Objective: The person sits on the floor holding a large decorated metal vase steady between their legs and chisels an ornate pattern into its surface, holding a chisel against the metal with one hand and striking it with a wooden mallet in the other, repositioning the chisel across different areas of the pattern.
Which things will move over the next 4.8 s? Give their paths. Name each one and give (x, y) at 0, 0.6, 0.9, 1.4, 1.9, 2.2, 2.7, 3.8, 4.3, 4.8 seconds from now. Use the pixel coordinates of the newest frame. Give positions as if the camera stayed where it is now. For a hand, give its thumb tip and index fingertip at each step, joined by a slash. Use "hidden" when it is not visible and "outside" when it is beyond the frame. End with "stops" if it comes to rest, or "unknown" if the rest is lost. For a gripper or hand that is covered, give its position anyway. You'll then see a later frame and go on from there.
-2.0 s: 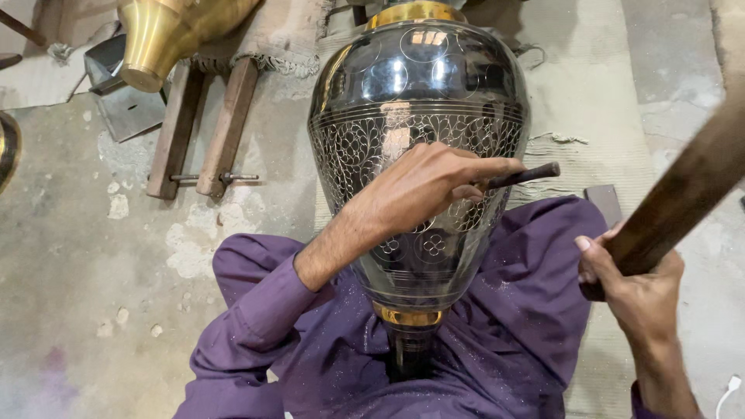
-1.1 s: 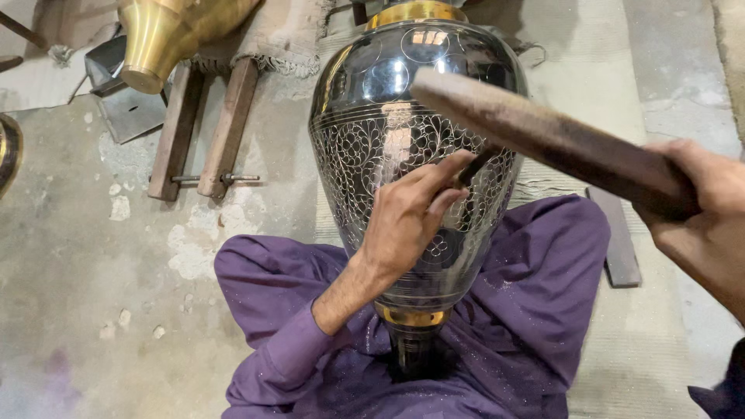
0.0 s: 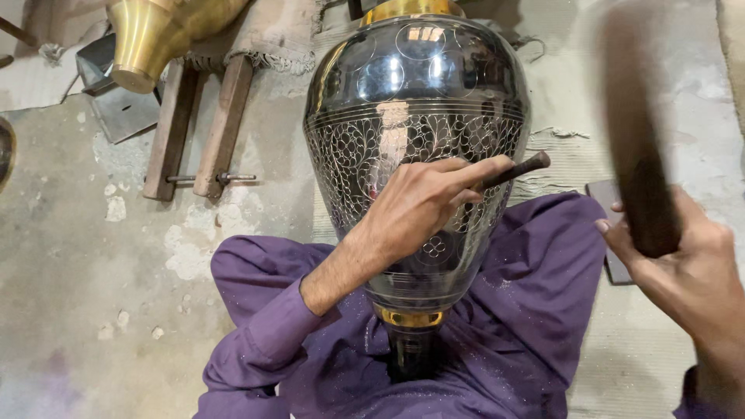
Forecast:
dark metal chisel: (505, 175) (523, 200) (519, 226) (495, 169) (504, 177) (517, 195) (522, 205) (525, 203) (504, 171) (459, 167)
long wooden mallet stick: (637, 134) (630, 173) (665, 298) (606, 170) (582, 161) (606, 184) (616, 218) (673, 250) (706, 197) (563, 84)
left hand: (476, 200)/(504, 159) (488, 204)/(527, 183) (492, 211)/(528, 210) (475, 196)/(499, 147) (460, 185)/(509, 156) (487, 188)/(531, 170) (480, 196)/(526, 185) (477, 187)/(533, 181) (470, 191)/(502, 153) (455, 192)/(449, 148)
right hand: (600, 223)/(622, 201) (588, 242)/(611, 241) (567, 268)/(575, 269) (579, 248)/(611, 222) (621, 231)/(643, 199) (588, 248)/(623, 235) (561, 271)/(590, 260) (595, 257)/(630, 245) (632, 213)/(684, 166) (632, 163)/(647, 103)

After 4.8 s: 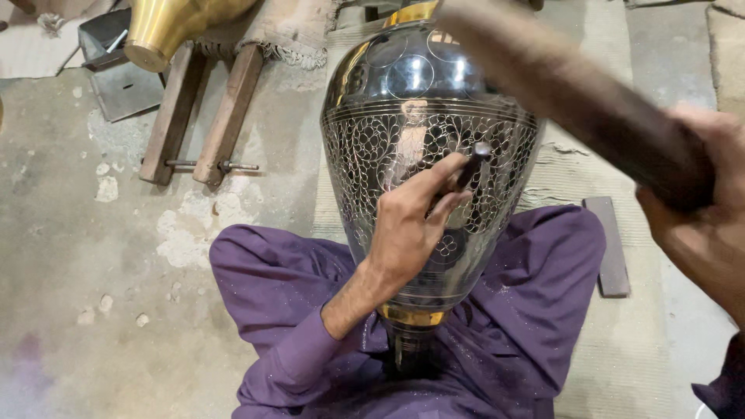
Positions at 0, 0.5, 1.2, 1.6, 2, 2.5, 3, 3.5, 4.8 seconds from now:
engraved black metal vase with gold bands: (427, 156) (427, 156) (427, 156) (427, 156) (427, 156) (427, 156) (429, 160) (434, 169) (438, 168)
dark metal chisel: (469, 171) (487, 170) (521, 213) (523, 212) (524, 218) (494, 144) (287, 151) hidden (322, 160)
long wooden mallet stick: (576, 99) (566, 120) (628, 231) (609, 230) (672, 271) (633, 209) (584, 166) (564, 119) (579, 167)
left hand: (462, 196)/(461, 152) (472, 198)/(483, 153) (488, 202)/(520, 195) (504, 202)/(539, 193) (500, 205)/(533, 199) (465, 170)/(485, 134) (272, 118)/(291, 130) (331, 128)/(349, 135) (328, 138)/(347, 150)
right hand: (635, 179)/(655, 123) (625, 193)/(644, 134) (581, 267)/(600, 261) (568, 279)/(595, 269) (571, 280)/(598, 275) (572, 273)/(596, 256) (542, 205)/(541, 164) (529, 150)/(524, 149) (538, 213)/(555, 147)

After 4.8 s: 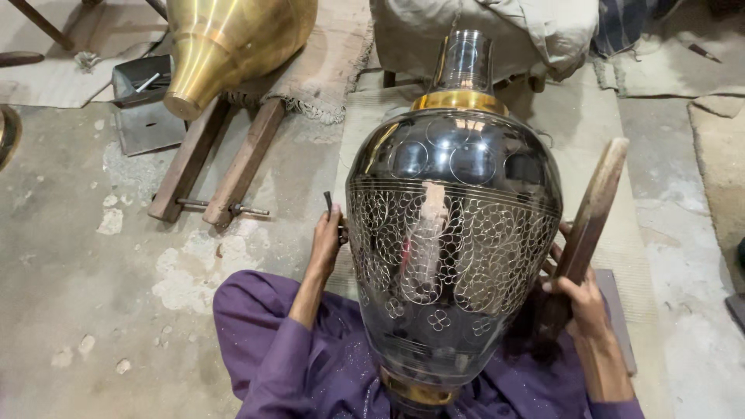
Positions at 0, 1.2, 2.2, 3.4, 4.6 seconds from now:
dark metal chisel: (332, 209) (494, 244) (514, 262) (447, 243) (492, 258)
long wooden mallet stick: (582, 239) (630, 273) (619, 261) (503, 213) (567, 244)
left hand: (340, 189)/(356, 201) (474, 264)/(501, 226) (482, 278)/(522, 251) (453, 259)/(442, 226) (474, 278)/(496, 241)
right hand: (543, 280)/(558, 216) (564, 331)/(582, 309) (619, 333)/(661, 318) (620, 243)/(558, 174) (643, 300)/(652, 252)

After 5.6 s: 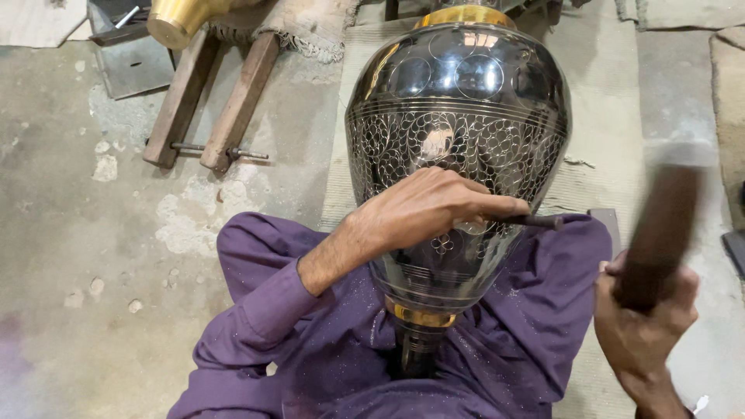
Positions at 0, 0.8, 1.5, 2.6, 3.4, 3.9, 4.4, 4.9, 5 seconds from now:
dark metal chisel: (516, 219) (465, 185) (433, 195) (478, 191) (496, 199) (512, 229) (481, 201) (448, 196) (443, 205)
long wooden mallet stick: (659, 230) (584, 88) (448, 143) (545, 165) (585, 180) (660, 258) (666, 147) (501, 116) (484, 174)
left hand: (477, 213)/(524, 203) (459, 205)/(462, 169) (449, 214)/(430, 181) (469, 213)/(481, 171) (475, 222)/(501, 184) (478, 228)/(520, 213) (466, 217)/(486, 181) (448, 211)/(446, 178) (447, 215)/(440, 190)
right hand: (601, 272)/(637, 256) (629, 192)/(620, 107) (593, 185)/(543, 119) (636, 218)/(631, 156) (620, 237)/(658, 189) (597, 266)/(631, 253) (615, 221)/(660, 180) (601, 187)/(589, 122) (600, 192)/(562, 140)

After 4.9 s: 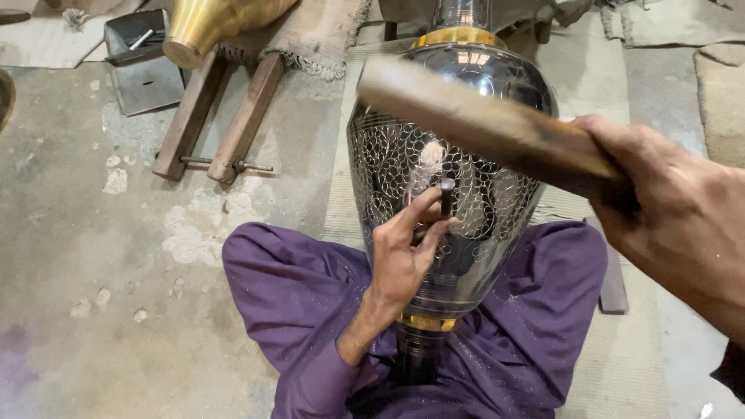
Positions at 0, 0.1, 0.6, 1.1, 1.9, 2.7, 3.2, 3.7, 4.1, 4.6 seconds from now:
dark metal chisel: (446, 205) (441, 214) (438, 217) (462, 199) (465, 205) (491, 216) (503, 234) (466, 213) (438, 222) (426, 238)
long wooden mallet stick: (495, 128) (481, 183) (493, 193) (537, 170) (511, 174) (575, 208) (651, 255) (616, 149) (484, 180) (477, 215)
left hand: (447, 220)/(444, 187) (445, 223)/(438, 199) (447, 224)/(434, 197) (456, 220)/(457, 180) (459, 222)/(465, 186) (468, 232)/(498, 200) (470, 242)/(510, 218) (456, 230)/(463, 198) (446, 235)/(437, 207) (438, 238)/(430, 227)
right hand: (592, 194)/(578, 132) (591, 198)/(553, 149) (604, 202)/(561, 154) (629, 217)/(589, 157) (611, 213)/(594, 152) (605, 254)/(637, 207) (600, 264)/(620, 234) (605, 216)/(622, 164) (595, 211)/(572, 137) (591, 226)/(540, 175)

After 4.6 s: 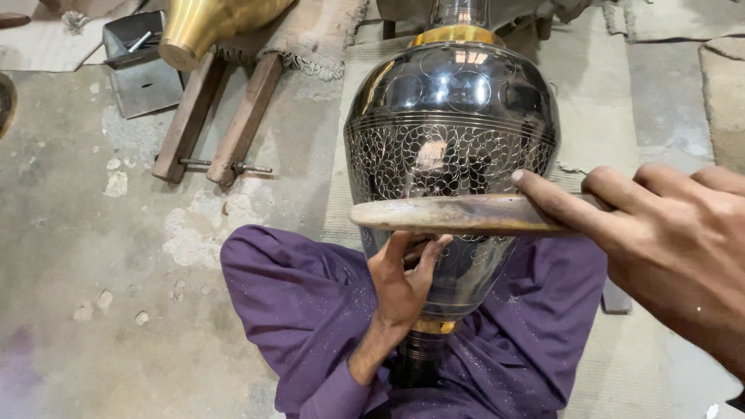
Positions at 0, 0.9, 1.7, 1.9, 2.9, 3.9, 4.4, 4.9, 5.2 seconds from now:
dark metal chisel: (426, 239) (458, 207) (461, 215) (460, 217) (488, 229) (493, 232) (500, 243) (456, 225) (441, 225)
long wooden mallet stick: (477, 215) (546, 171) (497, 186) (501, 190) (561, 211) (600, 232) (682, 260) (548, 182) (473, 177)
left hand: (438, 239)/(429, 228) (453, 228)/(456, 191) (455, 231)/(457, 195) (455, 233)/(458, 196) (467, 247)/(490, 216) (473, 247)/(508, 216) (468, 249)/(508, 226) (452, 240)/(456, 209) (443, 240)/(440, 213)
right hand: (593, 227)/(540, 175) (599, 224)/(607, 166) (603, 224)/(573, 153) (598, 230)/(581, 161) (616, 262)/(625, 215) (587, 274)/(621, 255) (590, 289)/(617, 274) (608, 251)/(615, 176) (582, 240)/(552, 176)

